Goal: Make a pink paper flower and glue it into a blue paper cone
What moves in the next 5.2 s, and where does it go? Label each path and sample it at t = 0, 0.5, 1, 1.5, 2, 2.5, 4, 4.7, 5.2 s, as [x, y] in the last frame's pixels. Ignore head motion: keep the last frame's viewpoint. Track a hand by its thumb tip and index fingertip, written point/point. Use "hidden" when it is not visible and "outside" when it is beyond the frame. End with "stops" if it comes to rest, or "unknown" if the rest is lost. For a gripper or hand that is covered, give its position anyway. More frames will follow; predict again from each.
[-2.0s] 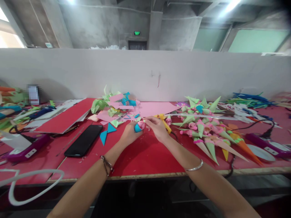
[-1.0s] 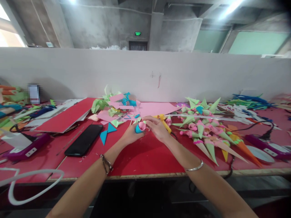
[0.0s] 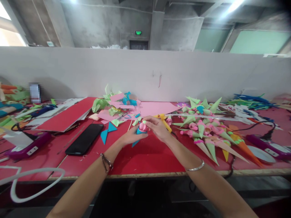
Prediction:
blue paper cone with pink flower: [140, 130] [136, 124] [135, 123] [135, 122] stops
left hand: [147, 135]/[147, 130] [143, 128]/[145, 125] [141, 128]/[144, 122] [143, 123]/[141, 124] [143, 123]/[140, 126] [142, 123]/[140, 125] [142, 123]/[140, 125] [139, 120]/[141, 122] [138, 120]/[142, 123]
right hand: [145, 123]/[143, 121] [147, 119]/[144, 117] [141, 128]/[138, 126] [144, 125]/[142, 122] [142, 125]/[141, 124] [147, 120]/[146, 121] stops

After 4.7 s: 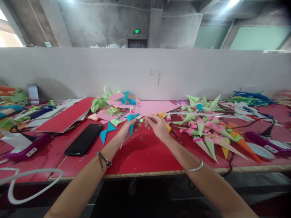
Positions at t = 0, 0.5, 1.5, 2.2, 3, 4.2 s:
blue paper cone with pink flower: [131, 120] [132, 120] [137, 125] [137, 126] [138, 128] [131, 120]
small light green paper scrap: [141, 121] [142, 122] [147, 128] hidden hidden [140, 122]
left hand: [137, 119]/[140, 121] [136, 119]/[140, 122] [143, 127]/[144, 126] [145, 128]/[145, 131] [146, 133]/[144, 136] [140, 123]/[139, 125]
right hand: [146, 119]/[144, 119] [147, 118]/[145, 120] [145, 119]/[145, 120] [145, 121]/[142, 119] [142, 124]/[141, 122] [142, 124]/[140, 121]

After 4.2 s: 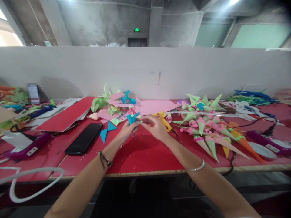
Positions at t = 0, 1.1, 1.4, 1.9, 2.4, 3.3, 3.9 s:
blue paper cone with pink flower: [131, 119] [129, 119] [131, 120] [132, 120] [133, 122] [139, 125] [139, 126]
left hand: [140, 122]/[139, 124] [138, 122]/[138, 123] [138, 125]/[137, 125] [138, 126]/[139, 125] [140, 128]/[142, 126] [146, 132]/[145, 132] [146, 133]/[144, 135]
right hand: [143, 123]/[140, 121] [146, 118]/[144, 118] [145, 119]/[146, 119] [146, 118]/[143, 117] [146, 119]/[143, 119] [143, 122]/[142, 121] [142, 123]/[142, 117]

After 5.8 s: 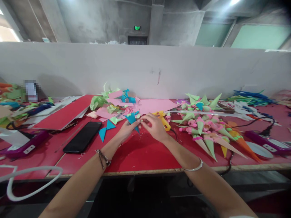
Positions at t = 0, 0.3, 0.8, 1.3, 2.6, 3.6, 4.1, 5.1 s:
blue paper cone with pink flower: [131, 119] [131, 118] [130, 118] [134, 121] [138, 124] [139, 124] [139, 125] [132, 117]
left hand: [141, 121]/[140, 124] [141, 120]/[138, 124] [140, 120]/[140, 120] [145, 127]/[145, 126] [147, 130]/[144, 131] [148, 132]/[144, 137] [148, 132]/[144, 136] [140, 120]/[137, 125]
right hand: [142, 122]/[140, 122] [142, 121]/[141, 122] [146, 117]/[146, 116] [149, 115]/[143, 112] [144, 118]/[142, 117] [142, 121]/[143, 114] [142, 122]/[142, 112] [143, 121]/[141, 120]

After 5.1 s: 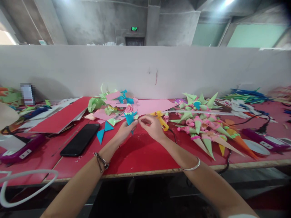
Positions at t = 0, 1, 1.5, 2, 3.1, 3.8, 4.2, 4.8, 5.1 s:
blue paper cone with pink flower: [130, 119] [127, 117] [128, 117] [129, 118] [128, 118] [130, 120] [135, 124] stops
small light green paper scrap: hidden [135, 118] [137, 120] hidden [136, 118] [139, 123] hidden hidden hidden
left hand: [138, 121]/[135, 126] [135, 119]/[132, 126] [137, 120]/[134, 127] [137, 121]/[134, 128] [136, 120]/[137, 123] [140, 123]/[138, 126] [145, 132]/[141, 135] [145, 133]/[143, 136] [145, 134]/[145, 137]
right hand: [140, 122]/[138, 122] [142, 119]/[139, 119] [141, 120]/[136, 121] [139, 123]/[137, 122] [143, 119]/[138, 118] [144, 117]/[141, 116] [143, 118]/[142, 117] [142, 119]/[140, 118] [141, 120]/[140, 119]

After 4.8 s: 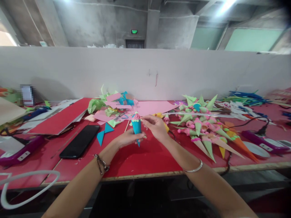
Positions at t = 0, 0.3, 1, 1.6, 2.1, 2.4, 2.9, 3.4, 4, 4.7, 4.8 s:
blue paper cone with pink flower: [136, 127] [137, 127] [137, 129] [138, 129] [135, 125] [131, 122] [131, 121] [131, 120] [126, 118] [130, 119] [130, 119]
left hand: [145, 135]/[144, 138] [146, 136]/[145, 139] [146, 141]/[145, 142] [147, 137]/[146, 137] [143, 129]/[140, 132] [140, 123]/[137, 127] [140, 123]/[135, 128] [139, 123]/[136, 127] [133, 118]/[130, 124] [136, 120]/[134, 125] [136, 120]/[134, 125]
right hand: [143, 121]/[140, 119] [141, 122]/[140, 121] [140, 123]/[139, 117] [138, 127]/[139, 114] [139, 126]/[141, 114] [138, 126]/[138, 124] [139, 125]/[137, 125] [139, 124]/[137, 124] [143, 120]/[141, 120] stops

